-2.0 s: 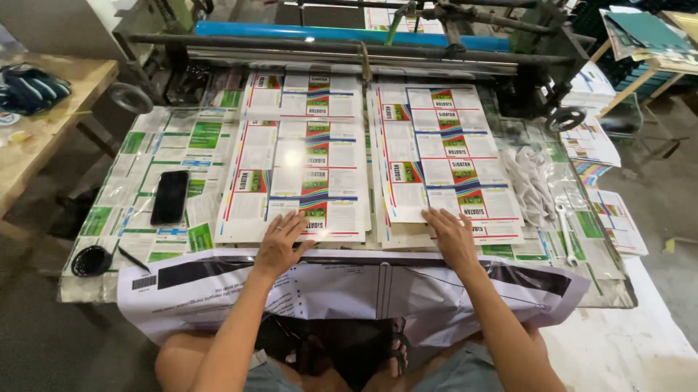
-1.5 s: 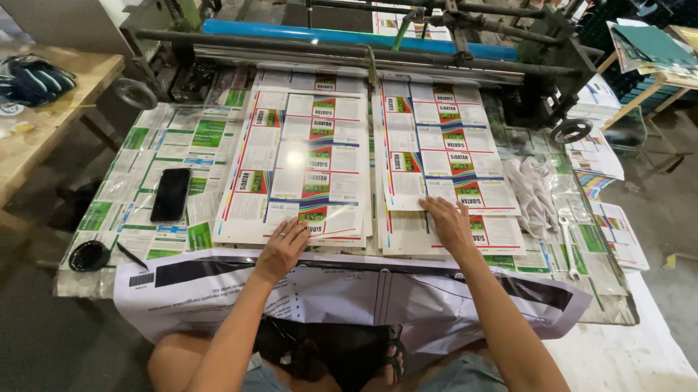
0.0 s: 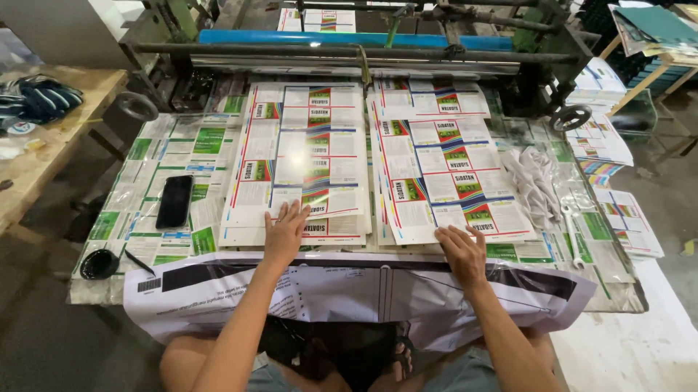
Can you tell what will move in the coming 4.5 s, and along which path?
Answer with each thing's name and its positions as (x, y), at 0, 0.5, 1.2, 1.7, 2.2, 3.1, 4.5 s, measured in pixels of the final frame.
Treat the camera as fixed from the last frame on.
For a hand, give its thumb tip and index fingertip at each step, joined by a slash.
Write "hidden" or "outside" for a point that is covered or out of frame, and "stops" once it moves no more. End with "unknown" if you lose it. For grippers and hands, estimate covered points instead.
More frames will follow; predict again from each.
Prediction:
printed packaging sheet: (300, 150) (304, 123) (305, 106) (293, 100) (293, 100) hidden hidden
printed packaging sheet: (449, 177) (425, 136) (422, 134) (404, 174) (420, 161) (416, 122) hidden
printed packaging sheet: (297, 230) (297, 230) (297, 230) (297, 230) (297, 230) (294, 165) (300, 139)
printed packaging sheet: hidden hidden hidden hidden hidden (450, 210) (444, 160)
left hand: (304, 223)/(309, 206) (307, 194)/(310, 181) (318, 177)/(316, 157) (321, 249)/(312, 223) (319, 244)/(316, 225) (319, 245)/(315, 226) (312, 206)/(309, 201)
right hand: (442, 241)/(436, 231) (428, 241)/(432, 231) (436, 239)/(432, 223) (441, 223)/(435, 212) (435, 224)/(430, 207) (419, 197)/(423, 174) (434, 238)/(432, 225)

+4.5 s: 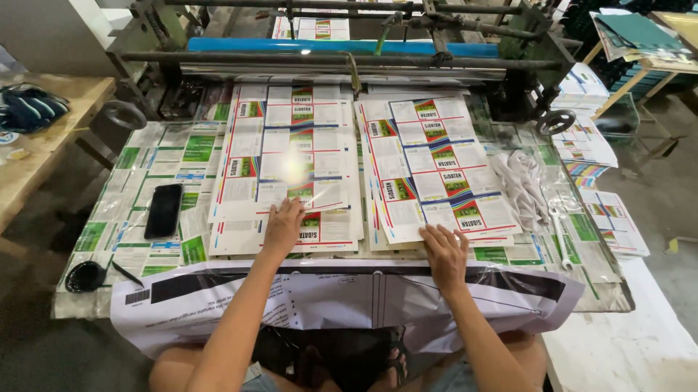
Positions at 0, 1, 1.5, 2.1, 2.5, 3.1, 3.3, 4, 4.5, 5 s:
printed packaging sheet: (289, 147) (286, 110) (286, 110) hidden hidden hidden hidden hidden hidden hidden
printed packaging sheet: (432, 166) (428, 163) (429, 166) (423, 141) (423, 135) (427, 117) (427, 117) hidden hidden hidden
printed packaging sheet: (286, 231) (286, 231) (286, 231) (272, 172) (276, 167) (288, 170) (295, 175) (291, 147) (294, 133) (297, 115)
left hand: (303, 213)/(300, 208) (314, 230)/(310, 217) (312, 247)/(307, 225) (304, 246)/(303, 240) (304, 248)/(306, 237) (292, 216)/(293, 207) (305, 244)/(310, 235) (310, 212)/(312, 203) (309, 195)/(312, 188) (317, 218)/(316, 203)
right hand: (424, 242)/(422, 230) (424, 239)/(421, 224) (423, 242)/(417, 228) (416, 208)/(409, 196) (412, 189)/(407, 177) (418, 248)/(417, 222) (423, 249)/(418, 230) (435, 244)/(431, 225) stops

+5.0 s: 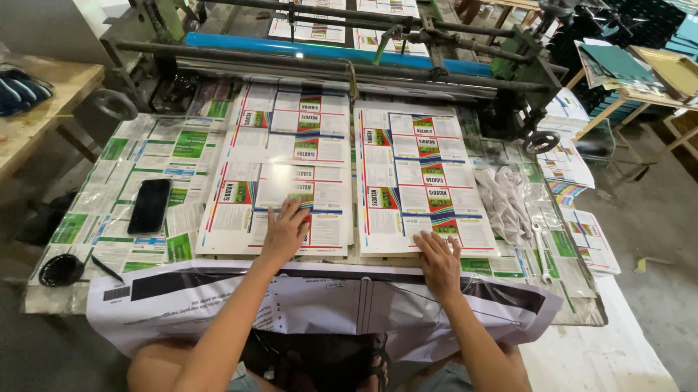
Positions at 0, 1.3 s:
printed packaging sheet: (421, 177) (417, 158)
printed packaging sheet: (278, 207) (274, 180)
left hand: (307, 225)/(307, 210) (289, 254)/(287, 244)
right hand: (421, 253)/(416, 236) (413, 219)/(410, 203)

